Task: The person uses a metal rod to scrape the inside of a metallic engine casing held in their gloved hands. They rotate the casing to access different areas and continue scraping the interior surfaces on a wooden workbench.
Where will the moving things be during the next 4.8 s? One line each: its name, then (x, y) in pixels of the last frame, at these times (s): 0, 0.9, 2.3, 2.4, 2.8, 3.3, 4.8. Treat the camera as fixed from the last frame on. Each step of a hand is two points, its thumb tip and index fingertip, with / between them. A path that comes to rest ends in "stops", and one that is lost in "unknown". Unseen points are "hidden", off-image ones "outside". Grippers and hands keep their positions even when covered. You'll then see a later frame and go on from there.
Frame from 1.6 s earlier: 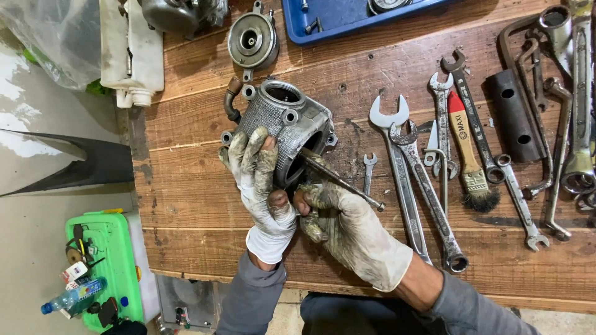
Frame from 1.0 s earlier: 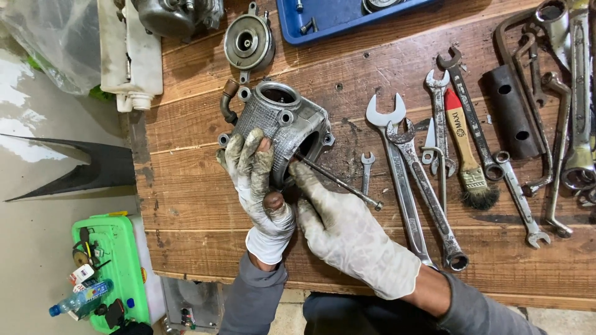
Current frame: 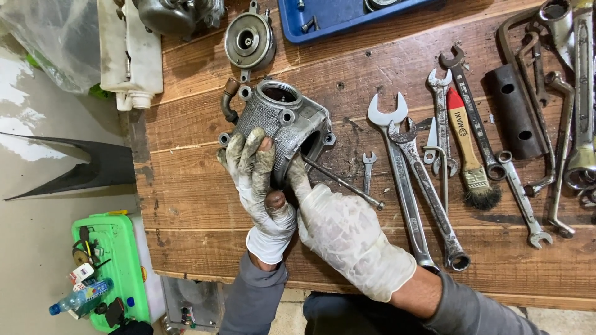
long thin metal rod: (343, 182) (335, 178) (331, 175) (333, 174) stops
left hand: (274, 198)/(268, 145) (296, 161)/(270, 142) (294, 158)/(272, 142) (296, 159)/(272, 143) (300, 160)/(272, 142) (298, 160)/(271, 143) (290, 159)/(274, 142)
right hand: (307, 207)/(292, 161) (356, 212)/(368, 151) (376, 216)/(350, 169) (383, 218)/(353, 170) (386, 216)/(359, 170) (365, 203)/(357, 171) (362, 206)/(351, 171)

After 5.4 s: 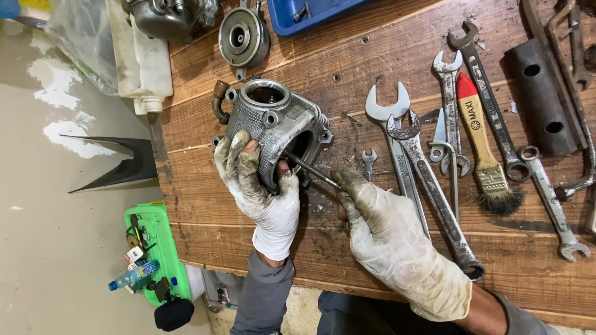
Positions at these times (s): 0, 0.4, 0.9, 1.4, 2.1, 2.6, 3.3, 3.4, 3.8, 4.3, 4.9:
long thin metal rod: (323, 177) (323, 177) (323, 176) (325, 178) (326, 177) (300, 162) (301, 164) (304, 166) (314, 171) (325, 177) (325, 177)
left hand: (277, 162)/(255, 146) (286, 161)/(256, 148) (287, 163)/(256, 147) (289, 164)/(254, 148) (289, 163)/(256, 148) (295, 169)/(255, 147) (279, 164)/(260, 148) (280, 160)/(258, 149) (292, 174)/(256, 148) (287, 165)/(255, 148) (285, 161)/(256, 148)
right hand: (354, 208)/(337, 173) (355, 208)/(338, 175) (349, 203)/(336, 175) (353, 205)/(338, 180) (345, 188)/(335, 198) (330, 212)/(311, 159) (308, 191)/(284, 167) (312, 193)/(285, 158) (314, 196)/(303, 140) (361, 216)/(348, 177) (348, 204)/(340, 179)

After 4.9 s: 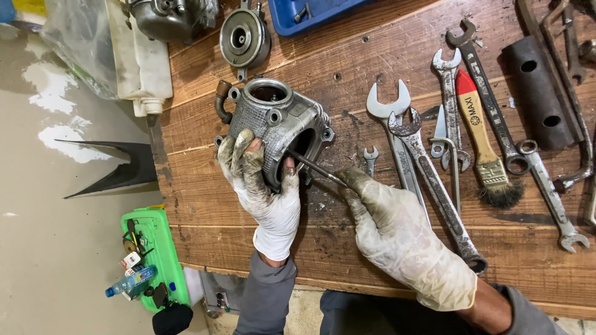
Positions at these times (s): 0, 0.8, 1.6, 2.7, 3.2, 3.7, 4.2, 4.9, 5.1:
right hand: (350, 199)/(341, 176) (350, 198)/(342, 180) (350, 199)/(342, 186) (348, 197)/(338, 183) (349, 196)/(336, 179) (356, 198)/(345, 187) (348, 194)/(339, 207) (342, 195)/(341, 219) (339, 210)/(347, 168)

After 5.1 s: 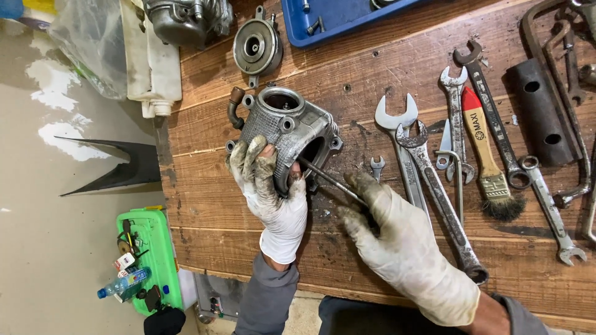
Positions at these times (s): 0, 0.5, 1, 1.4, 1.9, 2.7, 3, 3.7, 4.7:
right hand: (348, 217)/(356, 176) (350, 208)/(347, 184) (358, 204)/(346, 209) (355, 202)/(350, 214) (357, 204)/(348, 213) (356, 206)/(347, 210) (350, 200)/(347, 209) (355, 203)/(347, 212) (358, 207)/(350, 215)

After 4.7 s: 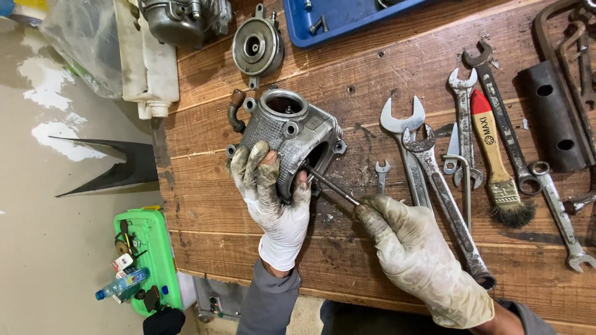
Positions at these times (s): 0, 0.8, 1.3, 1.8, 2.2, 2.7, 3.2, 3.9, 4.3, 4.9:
grey metal engine casing: (289, 139) (289, 138) (289, 138) (291, 138) (291, 142) (288, 146) (281, 150) (279, 153) stops
left hand: (301, 175)/(274, 158) (302, 173)/(275, 158) (299, 172)/(275, 157) (296, 170)/(274, 156) (301, 173)/(275, 158) (300, 199)/(246, 166) (294, 205)/(228, 158) (295, 205)/(228, 157) (296, 204)/(228, 160) (296, 204)/(231, 161)
right hand: (363, 213)/(354, 221) (365, 215)/(362, 214) (360, 212)/(357, 207) (357, 208)/(353, 208) (345, 230)/(361, 165) (373, 245)/(384, 184) (392, 244)/(407, 219) (403, 234)/(405, 207) (384, 235)/(411, 218) (378, 241)/(399, 214)

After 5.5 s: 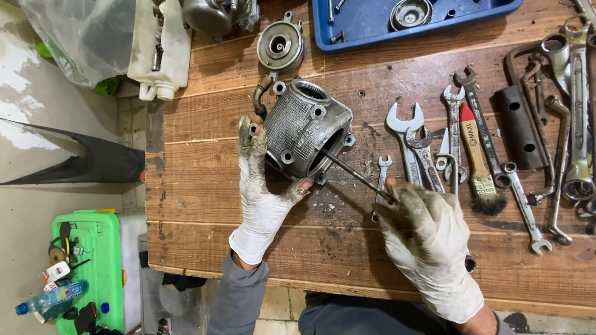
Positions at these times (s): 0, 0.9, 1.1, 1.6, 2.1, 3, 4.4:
grey metal engine casing: (305, 129) (304, 124) (304, 124) (303, 123) (308, 122) (298, 127) (265, 149)
long thin metal rod: (357, 176) (358, 175) (358, 176) (357, 176) (358, 179) (356, 175) (356, 118)
left hand: (311, 180)/(261, 130) (307, 179)/(255, 129) (308, 179)/(257, 130) (308, 178)/(256, 129) (324, 153)/(297, 113) (290, 170)/(235, 120) (256, 197)/(236, 172)
right hand: (372, 206)/(410, 190) (393, 199)/(407, 177) (383, 204)/(415, 173) (383, 203)/(416, 175) (387, 203)/(408, 183) (390, 203)/(418, 176) (373, 110)/(382, 88)

